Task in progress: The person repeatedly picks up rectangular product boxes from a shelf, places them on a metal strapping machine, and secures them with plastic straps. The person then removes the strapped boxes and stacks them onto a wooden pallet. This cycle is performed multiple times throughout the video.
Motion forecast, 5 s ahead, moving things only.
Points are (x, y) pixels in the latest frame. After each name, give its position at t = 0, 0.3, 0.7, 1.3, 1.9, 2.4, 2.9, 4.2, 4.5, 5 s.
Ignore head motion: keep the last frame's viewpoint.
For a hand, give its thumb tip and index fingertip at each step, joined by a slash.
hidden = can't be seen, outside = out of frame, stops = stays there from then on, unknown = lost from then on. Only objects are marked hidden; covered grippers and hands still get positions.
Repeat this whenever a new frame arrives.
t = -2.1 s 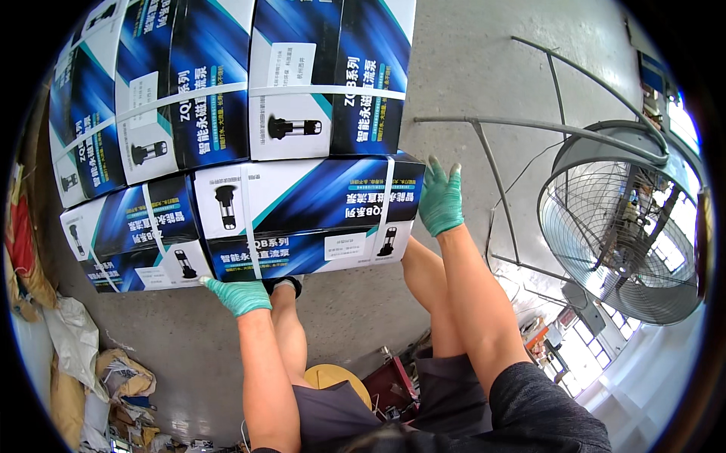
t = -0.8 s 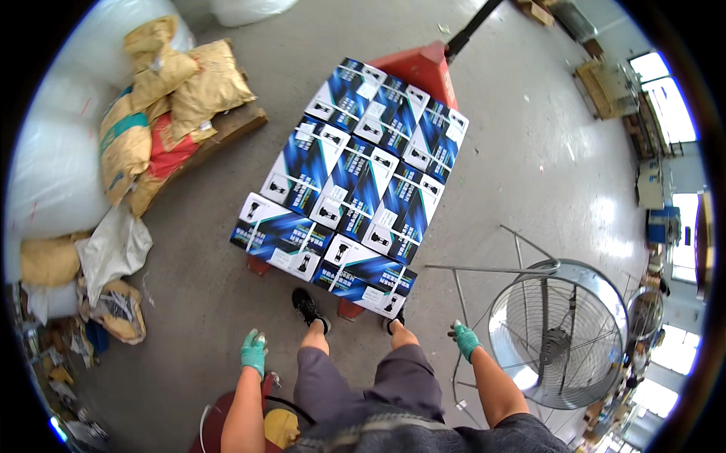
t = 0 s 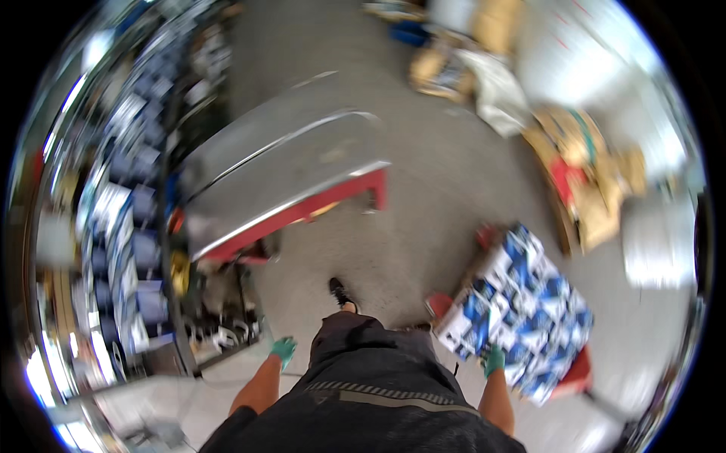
blue and white pump box: (138, 311) (138, 311) (138, 311) (155, 322) (154, 320) (173, 301) (195, 203) (201, 192) (210, 190) (208, 181)
white plastic strap: hidden (290, 152) (290, 152) (290, 152) (290, 152) (290, 152) (290, 152) (290, 152) (290, 152) (318, 154)
left hand: (295, 347)/(295, 342) (285, 330)/(285, 328) (219, 320)/(214, 315) (130, 331)/(127, 336) (152, 350)/(153, 348) (188, 384)/(193, 373) (217, 269)/(224, 276) (209, 255)/(208, 237) (199, 251)/(189, 228) (206, 234)/(202, 211)
right hand: (494, 341)/(487, 341) (459, 286)/(457, 287) (406, 233)/(408, 241) (272, 234)/(278, 237) (190, 278)/(184, 292) (205, 247)/(207, 260) (209, 137)/(216, 147) (229, 156)/(238, 151) (263, 157)/(271, 152) (331, 135)/(326, 129)

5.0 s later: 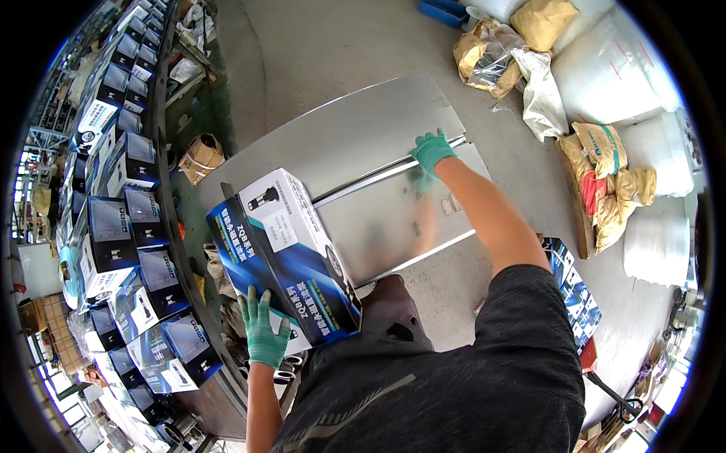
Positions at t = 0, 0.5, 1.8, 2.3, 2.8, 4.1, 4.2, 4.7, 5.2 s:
blue and white pump box: (284, 260) (277, 297) (301, 254) (305, 254) (303, 257) (293, 258) (295, 257) (286, 263) (249, 192)
white plastic strap: (386, 171) (252, 43) (225, 224) (264, 213) (268, 208) (272, 210) (273, 208) (256, 215) (223, 140)
left hand: (283, 323)/(268, 294) (271, 207)/(270, 182) (198, 255)/(206, 252) (228, 239)/(234, 245) (239, 235)/(246, 238) (293, 321)/(296, 309) (296, 319)/(302, 308) (283, 320)/(296, 315) (205, 259)/(229, 250)
right hand: (428, 164)/(417, 152) (163, 233)/(148, 223) (290, 186)/(316, 164) (297, 184)/(315, 163) (296, 185)/(315, 164) (316, 220)/(322, 210) (333, 238)/(332, 230) (346, 285)/(341, 280) (299, 209)/(303, 209)

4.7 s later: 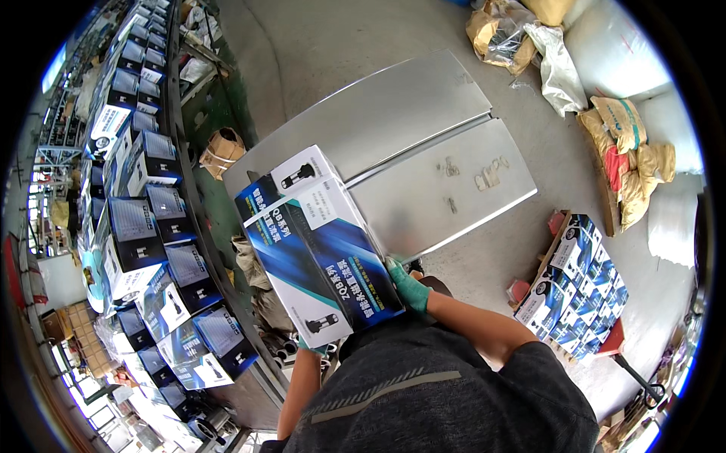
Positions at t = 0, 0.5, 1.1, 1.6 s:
blue and white pump box: (320, 246) (279, 175) (279, 171) (270, 179)
white plastic strap: (286, 199) (249, 125) (244, 124) (231, 137)
left hand: (318, 305)/(332, 299) (236, 245)/(260, 236) (256, 244)/(246, 246) (249, 254)/(242, 251)
right hand: (383, 265)/(377, 261) (333, 189)/(335, 190) (488, 122)/(495, 114) (504, 91)/(500, 87)

